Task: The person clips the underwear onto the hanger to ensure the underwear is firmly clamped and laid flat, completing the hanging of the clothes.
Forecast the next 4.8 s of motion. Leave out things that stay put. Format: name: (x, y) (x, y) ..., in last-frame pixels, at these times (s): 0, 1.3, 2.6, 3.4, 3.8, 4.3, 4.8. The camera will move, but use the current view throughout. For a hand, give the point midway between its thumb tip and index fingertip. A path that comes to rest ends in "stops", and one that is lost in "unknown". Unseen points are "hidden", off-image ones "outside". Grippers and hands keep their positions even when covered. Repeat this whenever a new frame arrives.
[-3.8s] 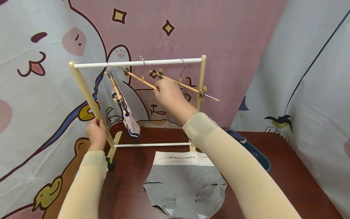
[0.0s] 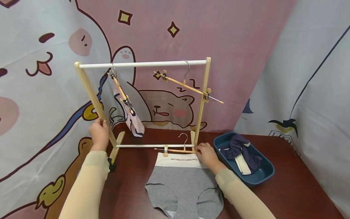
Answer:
left hand: (107, 120) (107, 121) (162, 157) (161, 156) (163, 154) (164, 153) (166, 155)
right hand: (199, 150) (206, 152) (170, 149) (170, 143) (170, 145) stops

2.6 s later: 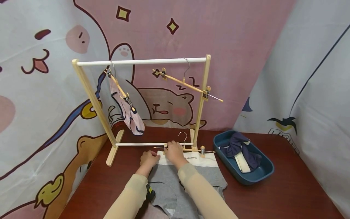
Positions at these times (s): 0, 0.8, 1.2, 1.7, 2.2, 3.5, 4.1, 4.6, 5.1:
gray underwear with white waistband: (182, 184) (182, 184) (183, 183) (184, 183) (184, 183) (184, 184) (185, 184) (188, 185) (189, 185)
left hand: (161, 156) (161, 154) (163, 153) (163, 152) (165, 153) (163, 152) (158, 151) (200, 153) (208, 154)
right hand: (169, 148) (169, 141) (170, 143) (171, 145) (171, 144) (171, 147) (205, 160) (219, 163) (220, 161)

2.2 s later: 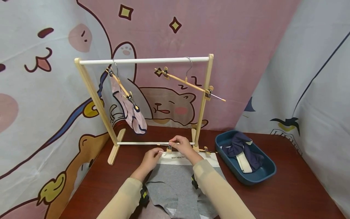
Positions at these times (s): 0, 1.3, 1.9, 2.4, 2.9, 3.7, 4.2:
left hand: (167, 153) (164, 152) (160, 150) (202, 153) (210, 154) (212, 149) (212, 149)
right hand: (173, 143) (173, 147) (207, 159) (220, 163) (222, 161) (221, 167) (218, 163)

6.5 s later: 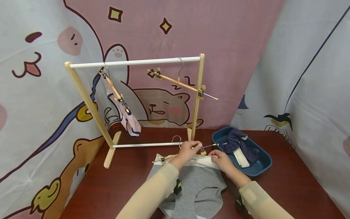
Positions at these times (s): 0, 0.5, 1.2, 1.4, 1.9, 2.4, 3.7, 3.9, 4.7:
left hand: (205, 144) (205, 144) (205, 144) (205, 144) (205, 145) (206, 146) (176, 152) (166, 153) (167, 154)
right hand: (215, 157) (212, 159) (211, 155) (211, 155) (210, 153) (211, 151) (212, 157) (211, 155) (205, 152)

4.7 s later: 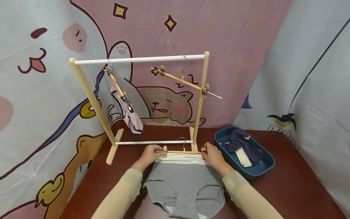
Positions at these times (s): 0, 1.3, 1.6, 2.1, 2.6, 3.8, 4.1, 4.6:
wooden clip hanger: (184, 152) (184, 150) (184, 150) (184, 150) (184, 150) (184, 151) (184, 152) (179, 137)
gray underwear with white waistband: (186, 184) (187, 183) (190, 183) (189, 183) (188, 184) (186, 183) (186, 184) (181, 169)
left hand: (169, 152) (179, 170) (179, 166) (178, 164) (156, 145) (106, 124) stops
right hand: (207, 151) (206, 166) (206, 165) (204, 164) (195, 153) (187, 150) (188, 150) (184, 137)

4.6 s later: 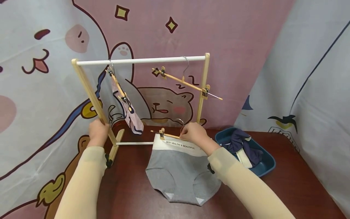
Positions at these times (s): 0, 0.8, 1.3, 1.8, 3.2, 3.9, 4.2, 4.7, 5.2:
wooden clip hanger: (179, 137) (168, 95) (165, 77) (160, 84) (150, 84) stops
gray underwear with white waistband: (182, 170) (176, 120) (171, 110) (168, 112) (157, 113) stops
left hand: (108, 126) (107, 125) (108, 126) (108, 126) (107, 125) (107, 124) (107, 124) (117, 133) (184, 174)
right hand: (184, 138) (172, 94) (169, 74) (165, 84) (172, 107) (241, 163) (253, 179) stops

